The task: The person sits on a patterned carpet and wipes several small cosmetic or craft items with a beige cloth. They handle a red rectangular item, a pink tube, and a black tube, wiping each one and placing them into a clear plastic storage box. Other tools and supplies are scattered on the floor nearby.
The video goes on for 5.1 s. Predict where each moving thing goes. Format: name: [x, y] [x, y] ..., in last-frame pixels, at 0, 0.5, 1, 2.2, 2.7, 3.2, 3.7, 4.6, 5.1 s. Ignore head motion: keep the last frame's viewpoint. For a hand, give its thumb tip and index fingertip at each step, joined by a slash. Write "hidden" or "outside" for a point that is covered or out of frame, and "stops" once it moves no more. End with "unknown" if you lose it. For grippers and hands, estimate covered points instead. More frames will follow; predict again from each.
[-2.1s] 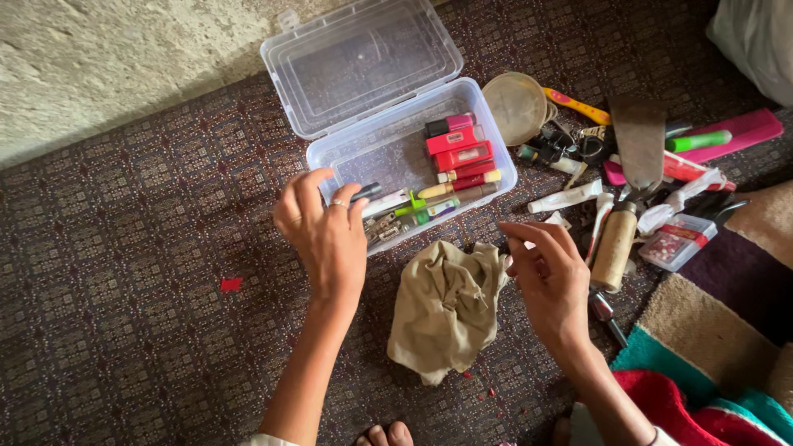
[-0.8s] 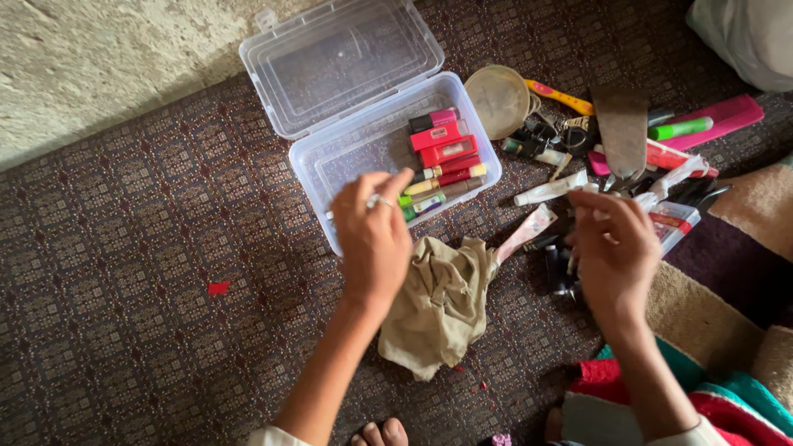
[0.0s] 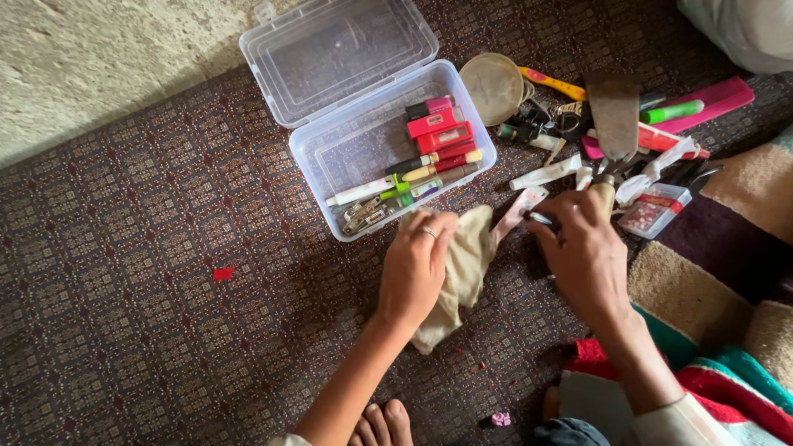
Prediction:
beige cloth: [458, 273] [446, 265] [440, 262] stops
small black tube: [543, 221] [470, 237] [463, 245] [466, 251] [462, 250] [462, 254] [462, 255] [456, 254] [466, 249]
left hand: [450, 227]/[454, 222] [428, 238]/[441, 231] [416, 248]/[416, 215] [449, 264]/[444, 243] [432, 247]/[438, 233] [436, 249]/[435, 243] [438, 246]/[438, 235] [407, 230]/[431, 241] [448, 264]/[441, 254]
right hand: [532, 226]/[546, 206] [465, 248]/[468, 231] [462, 256]/[465, 234] [461, 260]/[467, 239] [460, 261]/[470, 239] [459, 259]/[468, 247] [467, 261]/[469, 246] [464, 261]/[471, 248] [466, 259]/[481, 243]

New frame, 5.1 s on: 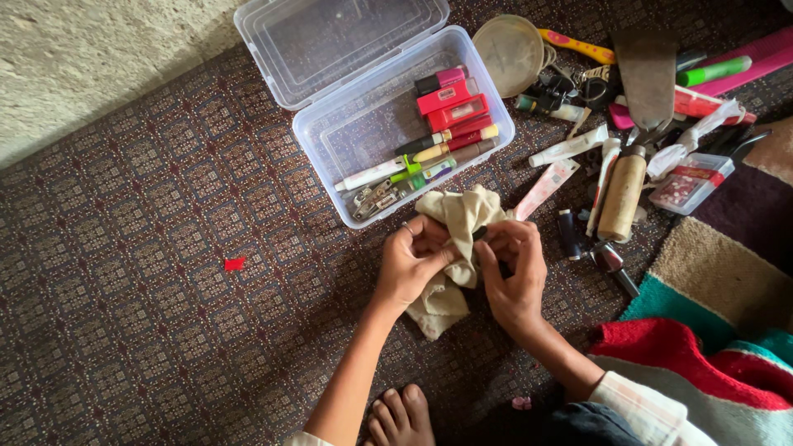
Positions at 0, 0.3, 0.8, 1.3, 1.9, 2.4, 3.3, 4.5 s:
beige cloth: [451, 255] [450, 255] [452, 253] [455, 252] [475, 232] [469, 235] [466, 239] [463, 240]
small black tube: [478, 234] [477, 239] [476, 235] [482, 225] [490, 212] [483, 210] [481, 211] [477, 213]
left hand: [460, 250]/[452, 239] [452, 248]/[447, 245] [437, 234]/[441, 228] [458, 246]/[452, 231] [472, 215]/[471, 195] [460, 209]/[462, 205] [452, 214]/[448, 215] [447, 214]/[450, 214]
right hand: [479, 245]/[494, 227] [472, 249]/[487, 224] [485, 248]/[488, 213] [479, 249]/[477, 233] [493, 217]/[502, 199] [486, 218]/[492, 199] stops

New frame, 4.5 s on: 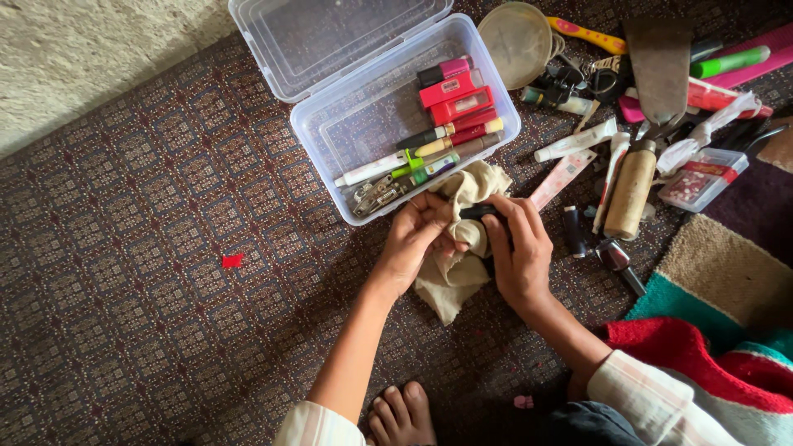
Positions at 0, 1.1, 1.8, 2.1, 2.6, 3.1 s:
left hand: [446, 212]/[449, 212] [459, 208]/[455, 202] [458, 216]/[459, 216] [457, 212]/[462, 215] [455, 230]/[460, 208] [460, 229]/[465, 213]

